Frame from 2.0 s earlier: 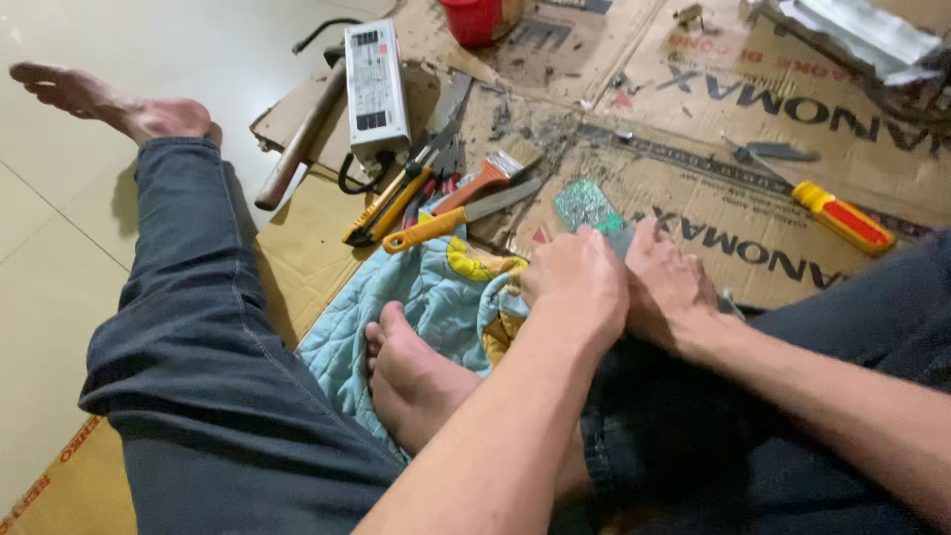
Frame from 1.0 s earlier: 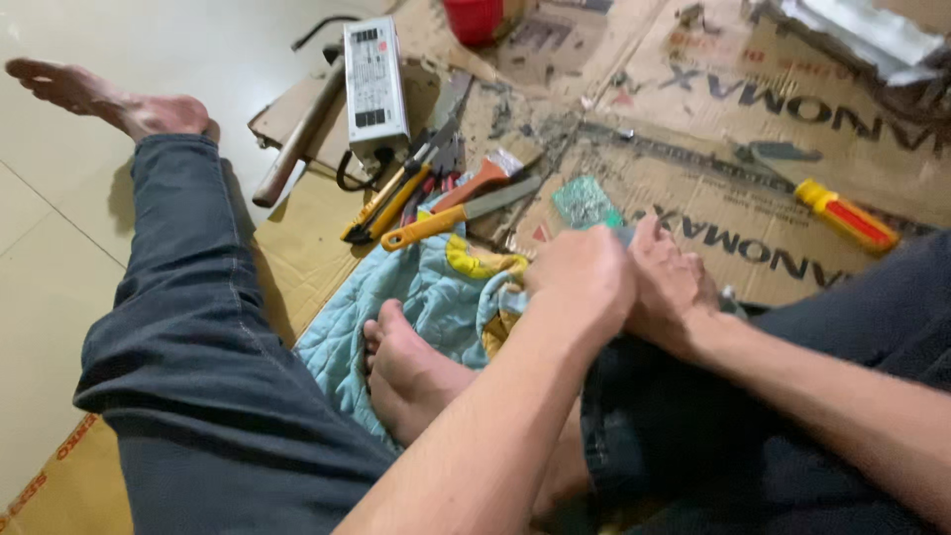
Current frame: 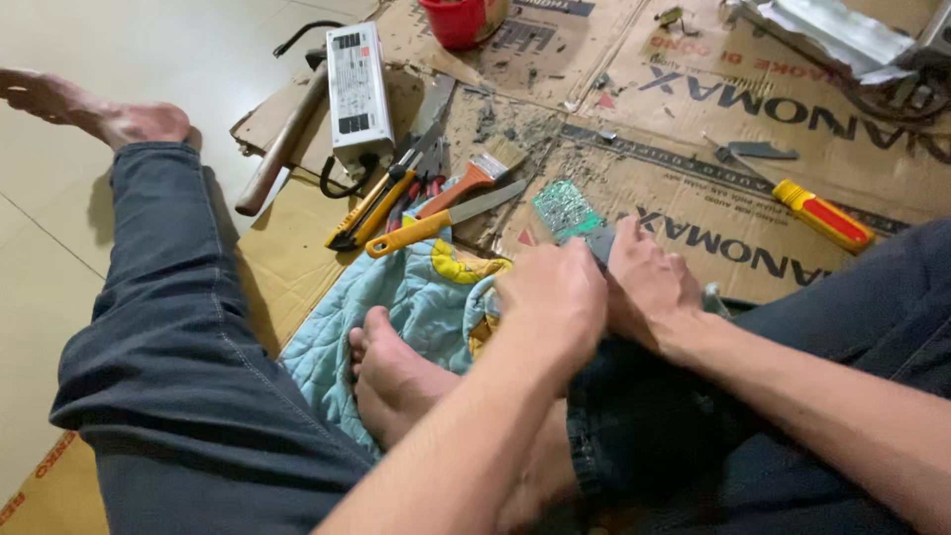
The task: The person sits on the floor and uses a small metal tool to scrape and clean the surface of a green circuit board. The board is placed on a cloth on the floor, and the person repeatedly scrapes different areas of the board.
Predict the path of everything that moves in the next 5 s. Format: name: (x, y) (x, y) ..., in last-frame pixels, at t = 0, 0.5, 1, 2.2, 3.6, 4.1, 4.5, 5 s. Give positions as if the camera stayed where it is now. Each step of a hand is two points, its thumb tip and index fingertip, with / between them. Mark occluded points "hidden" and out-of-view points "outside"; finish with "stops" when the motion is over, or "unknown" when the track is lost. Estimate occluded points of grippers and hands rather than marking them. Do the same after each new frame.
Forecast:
green circuit board with grey coating: (580, 223) (578, 222) (576, 221) (600, 235) (610, 237) (603, 234) (595, 242) (593, 242)
small flat screwdriver with amber handle: hidden hidden hidden (572, 254) (594, 273) (605, 231) (593, 256) (602, 247)
left hand: (574, 259)/(574, 279) (576, 252)/(572, 273) (582, 260)/(577, 268) (563, 283)/(570, 290) (579, 293)/(584, 271) (592, 260)/(603, 246) (578, 281)/(592, 279) (593, 278)/(597, 265)
right hand: (614, 266)/(632, 225) (615, 260)/(625, 238) (607, 265)/(623, 250) (623, 274)/(644, 226) (618, 266)/(644, 218) (608, 259)/(633, 218) (595, 269)/(617, 222) (603, 265)/(619, 221)

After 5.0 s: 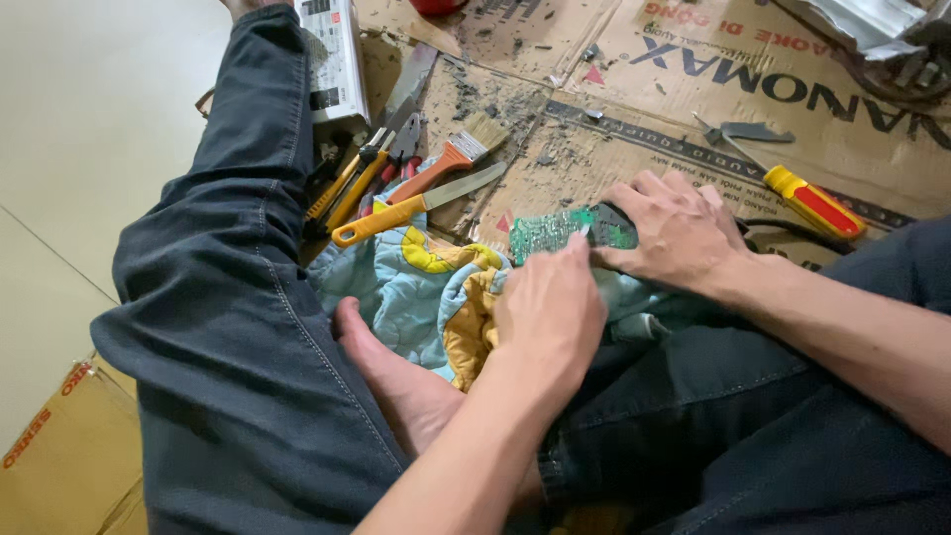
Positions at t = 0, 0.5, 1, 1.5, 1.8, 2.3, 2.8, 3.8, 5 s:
green circuit board with grey coating: (576, 227) (594, 226) (583, 223) (579, 224) (577, 227) (575, 227) (554, 240) (560, 237) (568, 232)
small flat screwdriver with amber handle: (582, 235) (581, 218) (592, 228) (603, 238) (609, 232) (604, 235) (545, 263) (527, 260) (558, 257)
left hand: (571, 269)/(578, 254) (581, 246)/(577, 251) (574, 242)/(576, 253) (598, 261)/(604, 262) (599, 270)/(594, 240) (591, 276)/(592, 253) (531, 295)/(544, 274) (511, 306)/(522, 268) (548, 299)/(546, 266)
right hand: (586, 252)/(605, 205) (591, 247)/(612, 210) (592, 252)/(610, 208) (604, 272)/(615, 208) (596, 263)/(609, 198) (599, 261)/(616, 200) (574, 281)/(604, 221) (569, 275)/(603, 227) (568, 256)/(584, 212)

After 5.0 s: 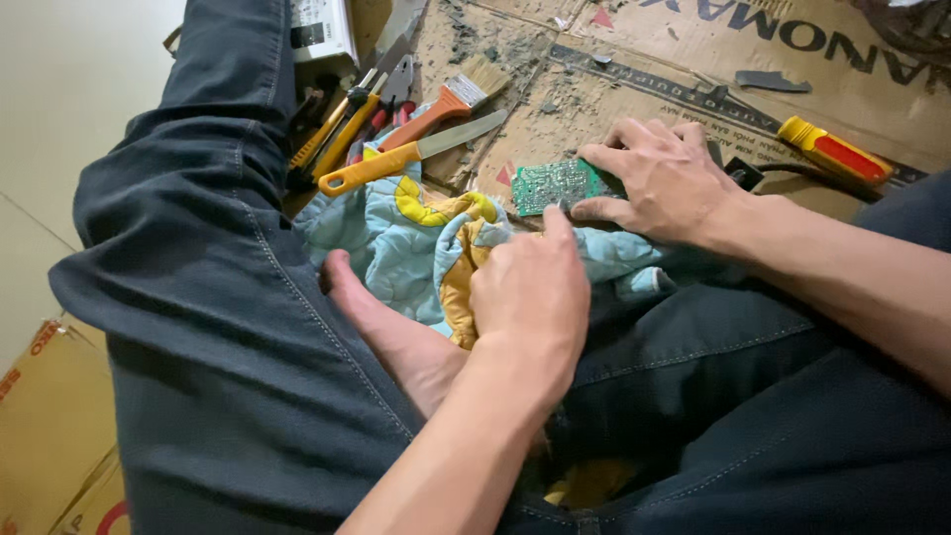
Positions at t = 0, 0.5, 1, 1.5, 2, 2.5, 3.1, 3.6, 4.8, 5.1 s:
green circuit board with grey coating: (571, 184) (570, 185) (574, 170) (571, 174) (567, 176) (564, 188) (566, 181) (567, 185) (604, 158) (598, 173)
small flat screwdriver with amber handle: (562, 208) (562, 211) (558, 194) (556, 232) (565, 204) (564, 214) (561, 201) (559, 201) (485, 228) (485, 228)
left hand: (551, 252)/(548, 218) (557, 260)/(549, 219) (557, 230)/(556, 211) (541, 254)/(557, 253) (554, 224)/(565, 210) (550, 232)/(561, 215) (556, 233)/(549, 212) (550, 222)/(563, 227) (480, 177)/(474, 201) (449, 149)/(438, 144)
right hand: (570, 209)/(587, 164) (566, 213)/(589, 167) (570, 201)/(605, 164) (567, 199)/(584, 151) (564, 201)/(577, 150) (564, 212)/(574, 165) (566, 208)/(588, 172) (564, 210)/(587, 173) (597, 201)/(638, 154) (603, 230)/(634, 164)

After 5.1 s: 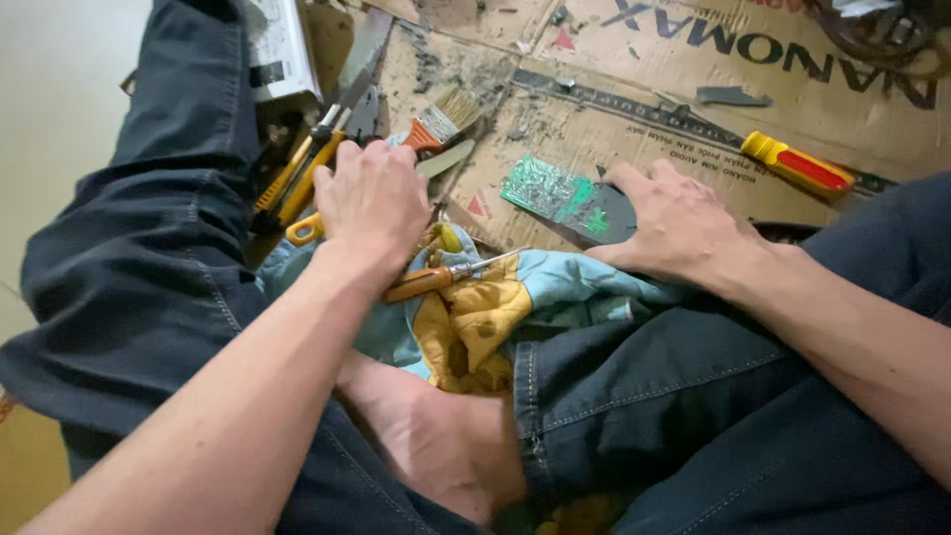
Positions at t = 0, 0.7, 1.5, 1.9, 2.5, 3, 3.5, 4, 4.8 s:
green circuit board with grey coating: (569, 199) (552, 210) (547, 212) stops
knife with yellow handle: (379, 193) (396, 254) (413, 303) (422, 313) (414, 283) (415, 288) (407, 286) (404, 291) (420, 282)
left hand: (419, 181)/(407, 177) (497, 211)/(472, 223) (512, 234)/(494, 257) (515, 239)/(499, 261) (508, 235)/(497, 257) (508, 232)/(493, 253) (518, 244)/(495, 260) (514, 244)/(491, 261) (522, 242)/(505, 260)
right hand: (577, 257)/(605, 187) (559, 254)/(580, 199) (550, 257)/(579, 199) (548, 255)/(576, 196) (553, 259)/(583, 198) (547, 254)/(578, 197) (552, 255)/(582, 195) (546, 253)/(578, 195) (544, 252)/(579, 197)

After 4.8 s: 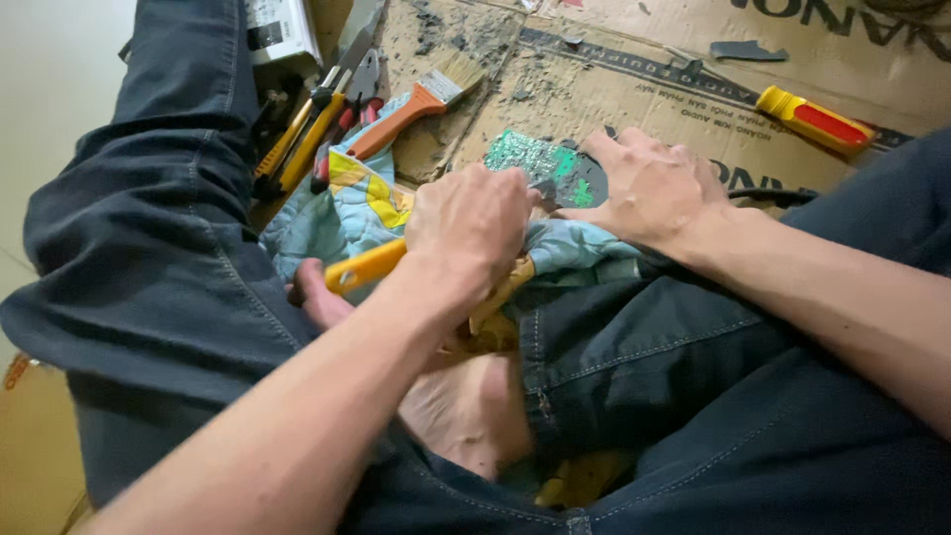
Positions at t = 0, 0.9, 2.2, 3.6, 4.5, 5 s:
knife with yellow handle: (423, 241) (422, 244) (447, 258) (435, 256) (441, 250) (430, 246)
left hand: (527, 199)/(510, 220) (533, 185)/(513, 215) (551, 195)/(531, 210) stops

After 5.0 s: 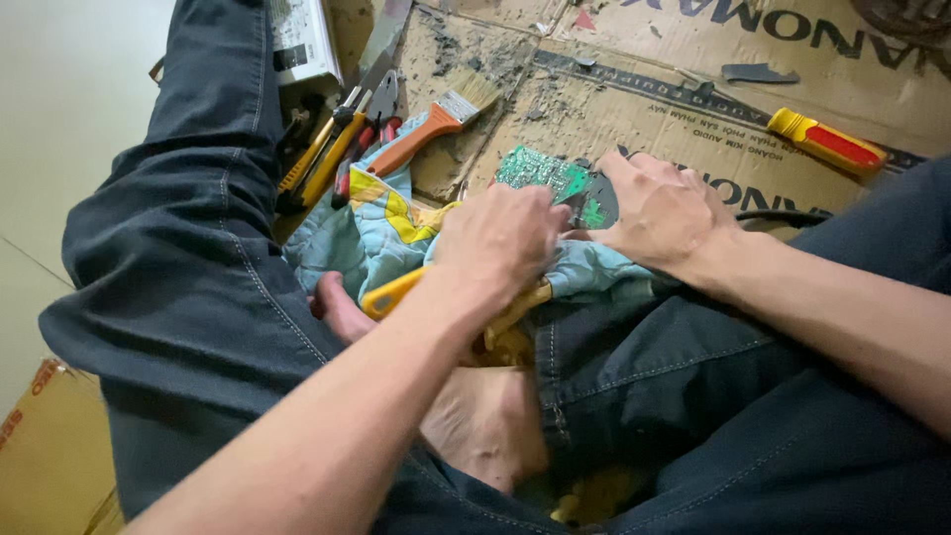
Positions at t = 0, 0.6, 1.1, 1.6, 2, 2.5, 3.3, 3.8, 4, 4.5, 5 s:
knife with yellow handle: (447, 262) (453, 262) (473, 269) (457, 266) (476, 277) (480, 275) (457, 267) (455, 273) (454, 272) (472, 265) (481, 279)
right hand: (572, 238)/(603, 180) (576, 231)/(602, 184) (583, 229)/(605, 187) (585, 226)/(607, 183) (582, 226)/(609, 185) (574, 227)/(609, 188) (572, 230)/(604, 182) (572, 232)/(604, 181) (577, 232)/(602, 181) (593, 229)/(612, 188) (591, 220)/(612, 187)

